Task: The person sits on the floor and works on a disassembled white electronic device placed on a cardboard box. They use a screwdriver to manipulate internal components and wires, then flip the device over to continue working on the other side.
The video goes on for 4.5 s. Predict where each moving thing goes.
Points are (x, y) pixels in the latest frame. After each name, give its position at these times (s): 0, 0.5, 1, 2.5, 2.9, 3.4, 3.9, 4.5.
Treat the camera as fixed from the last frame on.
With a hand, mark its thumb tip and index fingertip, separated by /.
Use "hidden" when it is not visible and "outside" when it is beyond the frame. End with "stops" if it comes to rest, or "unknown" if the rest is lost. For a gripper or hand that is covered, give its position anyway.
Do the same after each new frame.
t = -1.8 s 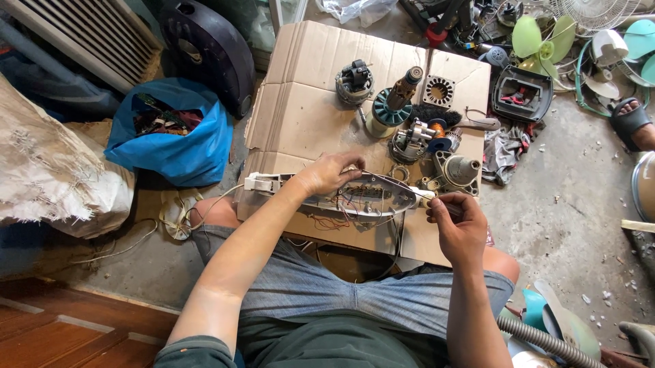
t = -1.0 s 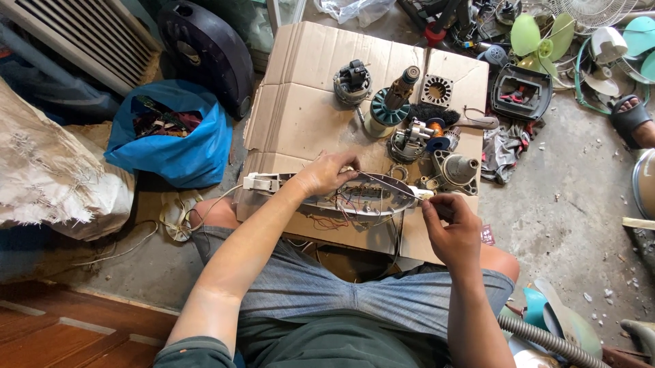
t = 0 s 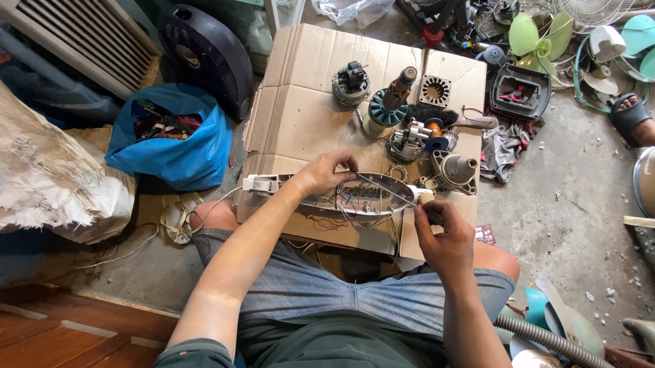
long screwdriver with red handle: (410, 202) (413, 203) (414, 209) (419, 213) stops
left hand: (355, 179)/(354, 173) (354, 176)/(357, 171) (357, 177)/(356, 175) (349, 181)/(354, 179) (347, 223)/(344, 192) (340, 219)/(344, 196) (341, 217)/(345, 195) (335, 204)/(344, 195)
right hand: (418, 207)/(423, 209) (422, 209)/(428, 211) (416, 215)/(425, 218) (431, 213)/(428, 219) stops

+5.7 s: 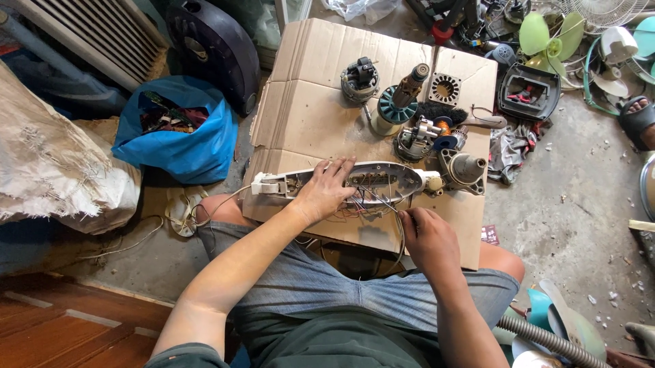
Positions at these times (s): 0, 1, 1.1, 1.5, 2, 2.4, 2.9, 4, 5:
long screwdriver with red handle: (398, 213) (392, 211) (393, 211) (391, 208) (388, 206) (385, 207) (384, 204) (383, 199) (383, 205)
left hand: (341, 205)/(350, 191) (343, 205)/(349, 190) (343, 205)/(349, 190) (342, 204)/(349, 189) (341, 199)/(348, 185) (343, 193)/(348, 184) (346, 195)/(347, 185) (346, 208)/(357, 159) (344, 206)/(355, 162)
right hand: (403, 215)/(407, 217) (394, 214)/(401, 217) (394, 214)/(400, 216) (389, 210)/(398, 216) (385, 208)/(396, 219) (378, 213)/(388, 217) (378, 204)/(383, 201) (384, 196)/(387, 189) (385, 214)/(381, 204)

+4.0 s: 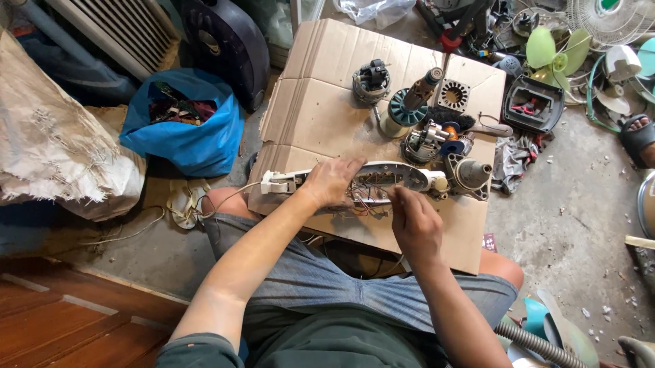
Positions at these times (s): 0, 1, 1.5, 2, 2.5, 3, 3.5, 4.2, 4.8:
long screwdriver with red handle: (390, 198) (389, 204) (394, 206) (390, 206) (382, 205) (389, 203) (392, 198) (384, 213) (386, 204)
right hand: (390, 195)/(394, 189) (391, 213)/(387, 203) (395, 212)/(397, 202) (391, 216)/(392, 202) (381, 203)/(394, 212) (391, 202)/(406, 216) (391, 204)/(400, 200) (383, 223)/(400, 231) (386, 213)/(394, 209)

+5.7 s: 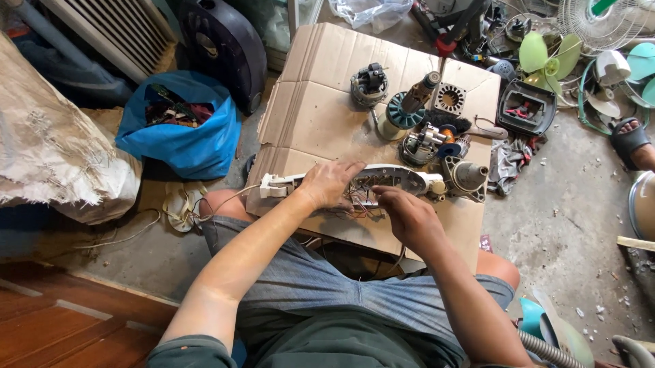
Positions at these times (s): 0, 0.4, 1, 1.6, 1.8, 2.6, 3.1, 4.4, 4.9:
long screwdriver with red handle: (380, 196) (381, 202) (385, 200) (385, 209) (387, 209) (391, 200) (388, 201) (365, 204) (378, 204)
right hand: (381, 201)/(378, 203) (371, 202)/(383, 199) (383, 202)/(387, 195) (386, 219)/(393, 221) (385, 212)/(401, 227) (390, 197)/(416, 215) (386, 204)/(389, 202) (365, 216)/(354, 207) (374, 204)/(377, 203)

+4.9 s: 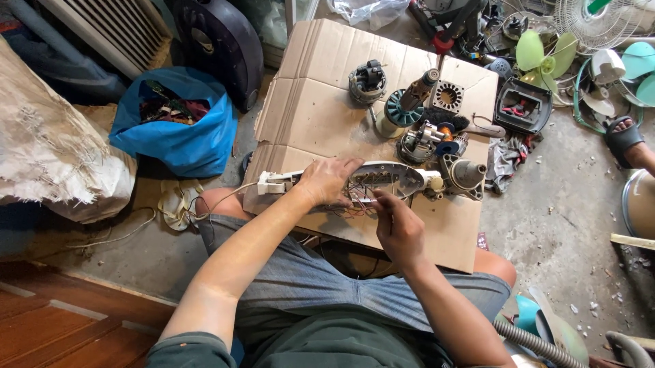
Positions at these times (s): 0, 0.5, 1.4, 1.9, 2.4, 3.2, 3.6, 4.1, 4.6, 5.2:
white plastic appliance housing with wires: (351, 182) (353, 182) (351, 182) (350, 183) (351, 184) (361, 190) (387, 192) (430, 166) (405, 147) (345, 149)
long screwdriver with red handle: (378, 201) (387, 192) (387, 204) (391, 211) (425, 206) (469, 194) (474, 216) (447, 249) (414, 222) (398, 211)
left hand: (349, 206)/(359, 162) (349, 205)/(359, 163) (348, 206)/(358, 162) (348, 210)/(358, 161) (351, 203)/(356, 160) (349, 183)/(354, 168) (359, 184)/(367, 169) (401, 170)/(413, 150) (375, 165)/(380, 134) (348, 164)/(339, 147)
right hand: (374, 202)/(376, 201) (390, 192)/(387, 185) (387, 208)/(399, 219) (389, 215)/(403, 228) (440, 222)/(437, 220) (474, 226)/(463, 219) (464, 230)/(468, 222) (413, 217)/(396, 232) (362, 260)/(371, 215) (390, 237)/(396, 192)

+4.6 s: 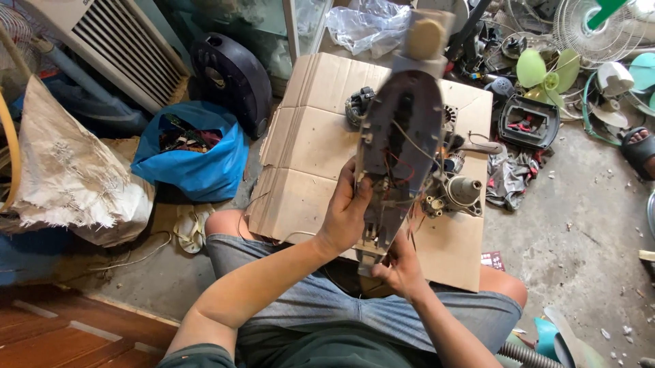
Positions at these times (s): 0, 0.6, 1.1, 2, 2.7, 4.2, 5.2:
white plastic appliance housing with wires: (396, 164) (342, 167) (333, 195) (338, 196) (334, 197) stops
long screwdriver with red handle: (411, 236) (398, 226) (389, 219) (396, 204) (408, 195) (404, 198) (397, 204)
left hand: (364, 181)/(368, 152) (344, 181)/(337, 166) (333, 202)/(333, 202) (341, 191)/(338, 177) (350, 200)/(348, 186) (349, 184)/(344, 176) (351, 184)/(343, 179)
right hand: (361, 275)/(370, 230) (389, 252)/(393, 207) (393, 232)/(395, 201) (395, 221)/(399, 198) (402, 205)/(406, 197) (407, 200)/(407, 186) (423, 204)/(423, 205)

